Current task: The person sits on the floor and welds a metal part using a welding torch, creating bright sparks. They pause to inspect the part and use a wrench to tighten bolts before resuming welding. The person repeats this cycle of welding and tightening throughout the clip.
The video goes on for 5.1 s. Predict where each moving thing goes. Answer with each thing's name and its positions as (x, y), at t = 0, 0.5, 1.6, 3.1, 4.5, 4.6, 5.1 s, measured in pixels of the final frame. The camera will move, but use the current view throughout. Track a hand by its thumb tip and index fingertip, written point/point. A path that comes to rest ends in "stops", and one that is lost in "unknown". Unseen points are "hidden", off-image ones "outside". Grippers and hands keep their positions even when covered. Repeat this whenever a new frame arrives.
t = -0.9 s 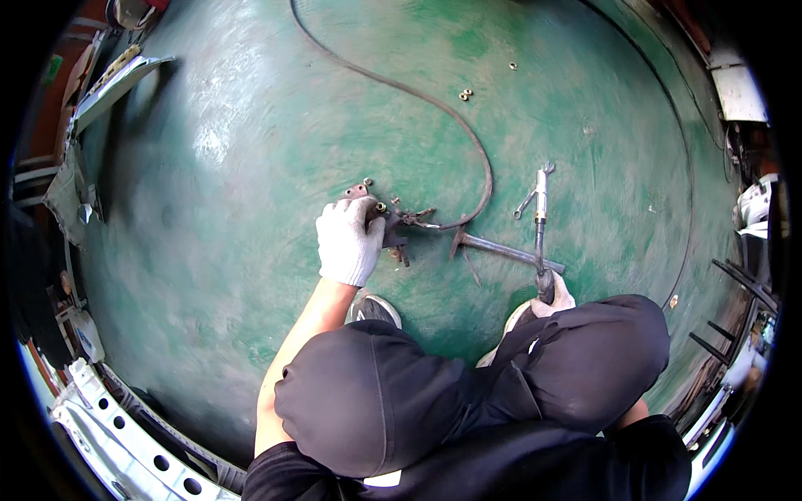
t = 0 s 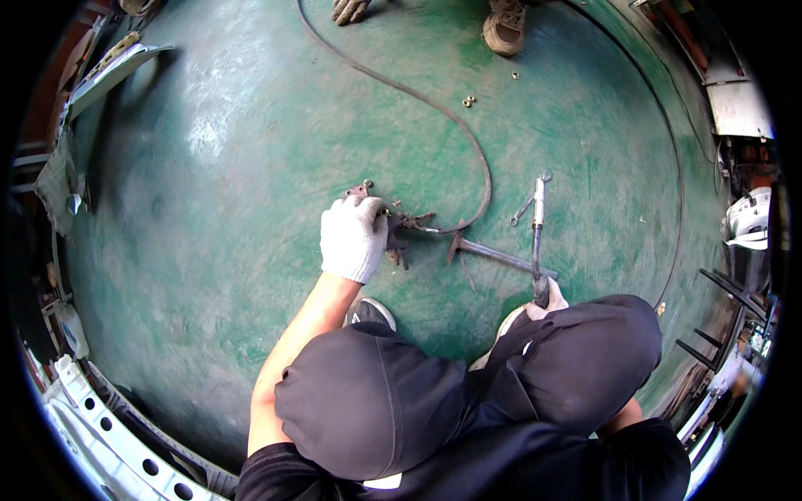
welding torch: (536, 248) (536, 248) (589, 253) (521, 261) (483, 218) stops
left hand: (381, 219)/(380, 207) (382, 218)/(380, 207) (365, 232)/(351, 203) (501, 245)/(478, 247) (466, 196)/(458, 215) stops
right hand: (530, 306)/(542, 280) (529, 307)/(542, 280) (591, 329)/(585, 296) (557, 331)/(563, 306) (524, 293)/(547, 282) stops

